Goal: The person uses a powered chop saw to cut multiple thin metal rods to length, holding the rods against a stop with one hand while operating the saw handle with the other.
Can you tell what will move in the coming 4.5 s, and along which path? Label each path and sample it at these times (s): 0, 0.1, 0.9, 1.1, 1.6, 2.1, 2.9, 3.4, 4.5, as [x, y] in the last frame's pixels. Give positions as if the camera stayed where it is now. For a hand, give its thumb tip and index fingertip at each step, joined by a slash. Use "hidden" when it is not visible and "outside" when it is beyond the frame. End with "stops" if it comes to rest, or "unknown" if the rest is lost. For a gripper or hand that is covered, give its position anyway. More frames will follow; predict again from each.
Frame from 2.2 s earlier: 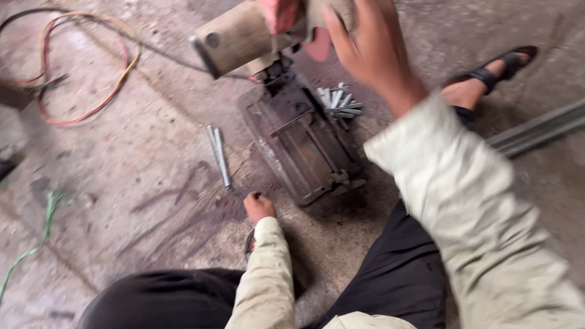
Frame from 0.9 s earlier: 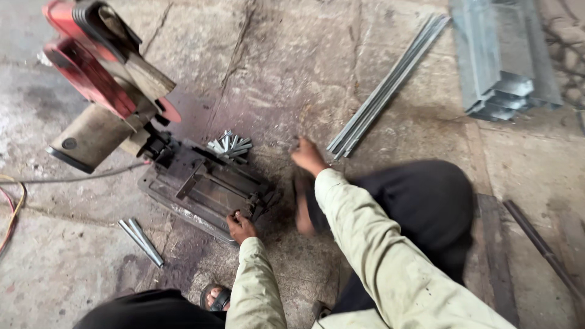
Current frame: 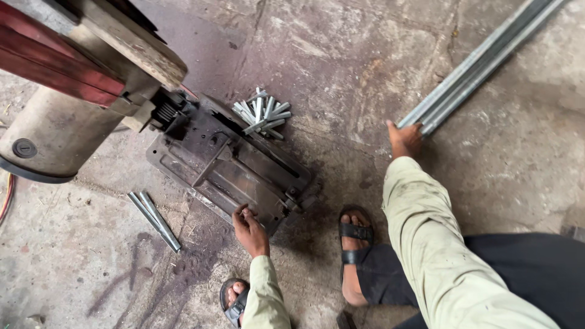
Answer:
long thin metal rod: hidden hidden [444, 78] [433, 67] [382, 89] [334, 135] [365, 135] [382, 125] [226, 241]
long thin metal rod: hidden hidden [448, 80] [437, 69] [386, 86] [340, 127] [368, 129] [385, 121] [342, 150]
left hand: [246, 210]/[247, 205] [250, 206]/[253, 201] [260, 201]/[268, 201] [258, 199]/[267, 199] [222, 196]/[232, 192] [267, 209]/[254, 201] [297, 228]/[284, 222] [308, 238]/[299, 221] [215, 245]/[207, 244]
right hand: [391, 124]/[418, 127] [391, 128]/[412, 132] [376, 139]/[389, 142] [359, 132]/[365, 137] [285, 161]/[277, 167] [242, 258]/[235, 269] [345, 160]/[339, 163] [337, 169]/[352, 159] [216, 278]/[219, 272]

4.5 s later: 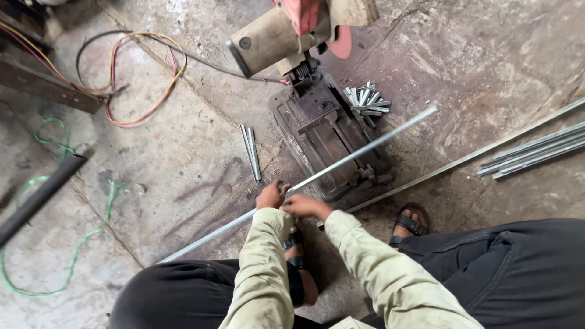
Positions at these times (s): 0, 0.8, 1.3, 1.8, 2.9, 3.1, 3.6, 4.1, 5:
red and beige chop saw: [306, 44] hidden hidden hidden [333, 98] [333, 96] [320, 67] [327, 89] [338, 99]
long thin metal rod: [297, 186] [211, 205] [207, 173] [213, 178] [216, 181] [215, 179] [220, 177] [211, 183] [216, 186]
left hand: [289, 185]/[281, 182] [252, 177]/[243, 184] [239, 155]/[225, 171] [248, 156]/[233, 170] [255, 160]/[243, 173] [254, 158]/[244, 168] [256, 157]/[244, 170] [257, 158]/[244, 170] [254, 166]/[248, 170]

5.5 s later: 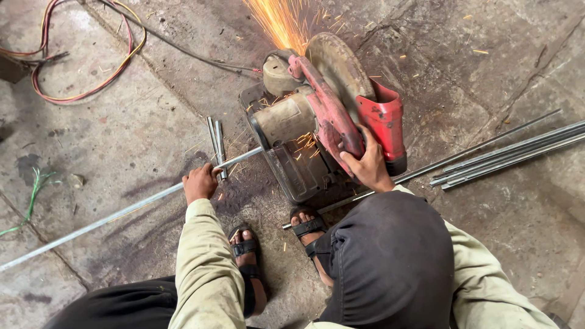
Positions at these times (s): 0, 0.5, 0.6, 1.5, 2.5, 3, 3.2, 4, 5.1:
red and beige chop saw: [324, 114] [327, 115] [329, 117] [311, 84] [316, 104] [317, 78] [320, 98] [320, 113] [321, 115]
long thin metal rod: [165, 194] [168, 194] [169, 193] [161, 195] [167, 194] [167, 190] [169, 191] [167, 193] [176, 184]
left hand: [219, 168]/[212, 171] [222, 169]/[215, 171] [223, 168]/[216, 168] [242, 159]/[234, 161] [239, 160]/[232, 163] [242, 157]/[234, 158] [241, 158]/[235, 161] [243, 158]/[236, 161] [221, 164]/[211, 168]
right hand: [343, 152]/[354, 125] [343, 155]/[352, 131] [344, 154]/[351, 132] [330, 89]/[332, 84] [334, 125]/[334, 111] [331, 81]/[332, 73] [336, 119]/[341, 106] [338, 148]/[340, 141] [338, 150]/[340, 143]

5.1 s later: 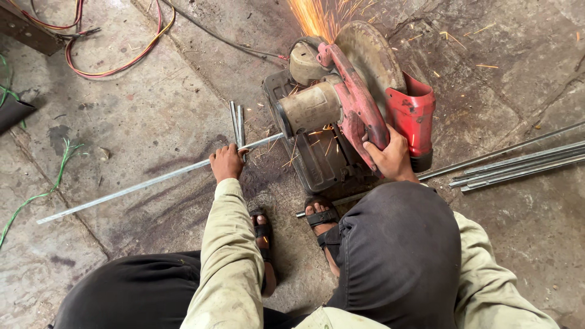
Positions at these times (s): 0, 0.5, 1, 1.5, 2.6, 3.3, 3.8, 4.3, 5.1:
red and beige chop saw: [352, 105] [351, 106] [352, 63] [348, 71] [357, 89] [355, 98] [355, 104] stops
long thin metal rod: [201, 164] [205, 168] [206, 170] [209, 168] [216, 166] [214, 167] [215, 165] [215, 165] [222, 168]
left hand: [244, 148]/[234, 151] [247, 151]/[238, 153] [260, 150]/[252, 152] [272, 143]/[265, 147] [274, 145]/[267, 147] stops
right hand: [366, 142]/[369, 135] [365, 147]/[366, 141] [371, 60]/[374, 55] [372, 76]/[371, 70] [377, 108]/[382, 99] [371, 130]/[378, 120] [371, 142]/[376, 135] [371, 144]/[374, 138] [368, 149]/[370, 142]

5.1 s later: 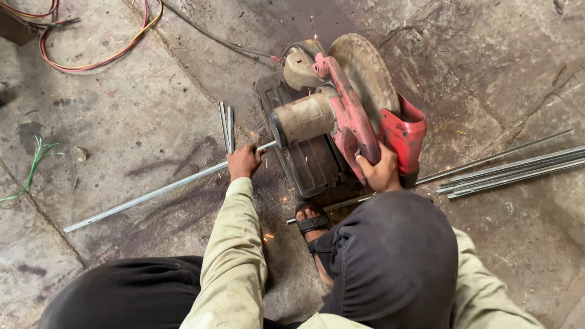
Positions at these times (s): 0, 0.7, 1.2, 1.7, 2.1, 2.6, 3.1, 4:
red and beige chop saw: [346, 114] [341, 63] [344, 89] [345, 108] [341, 68] [342, 75] [347, 104] [345, 109]
long thin metal rod: [210, 171] [217, 162] [217, 162] [214, 162] [221, 162] [213, 161] [221, 165] [222, 165]
left hand: [264, 150]/[256, 153] [249, 153]/[231, 163] [257, 148]/[238, 160] [258, 150]/[238, 162] [258, 151]/[240, 163] [254, 147]/[236, 158] [258, 151]/[240, 160] [257, 152]/[240, 158]
right hand: [359, 155]/[362, 148] [360, 47]/[360, 45] [364, 112]/[366, 109] [362, 148]/[363, 140] [366, 65]/[366, 61] [362, 86]/[368, 69] [365, 138]/[369, 128] [362, 147]/[364, 140]

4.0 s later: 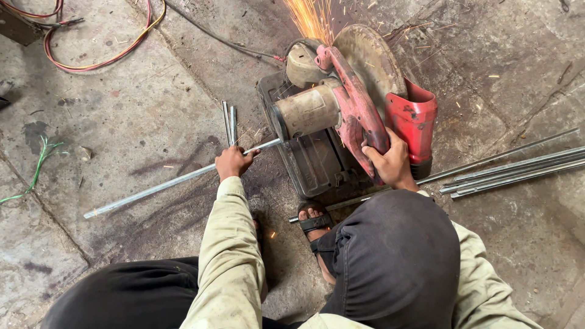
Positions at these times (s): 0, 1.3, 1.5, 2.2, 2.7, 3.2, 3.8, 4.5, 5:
red and beige chop saw: [349, 108] [359, 68] [345, 52] [336, 68] [342, 103] [345, 77] [341, 86] [345, 108] [344, 108]
long thin metal rod: [224, 164] [228, 154] [219, 159] [233, 155] stops
left hand: [259, 151]/[242, 157] [244, 151]/[228, 158] [239, 152]/[224, 161] [261, 146]/[242, 157] [262, 144]/[244, 155] stops
right hand: [366, 147]/[369, 139] [378, 84]/[380, 76] [367, 35]/[365, 35] [358, 64]/[358, 68] [361, 143]/[361, 136] [370, 92]/[369, 89] [361, 96]/[365, 81] [360, 146]/[365, 133] [359, 148]/[366, 129]

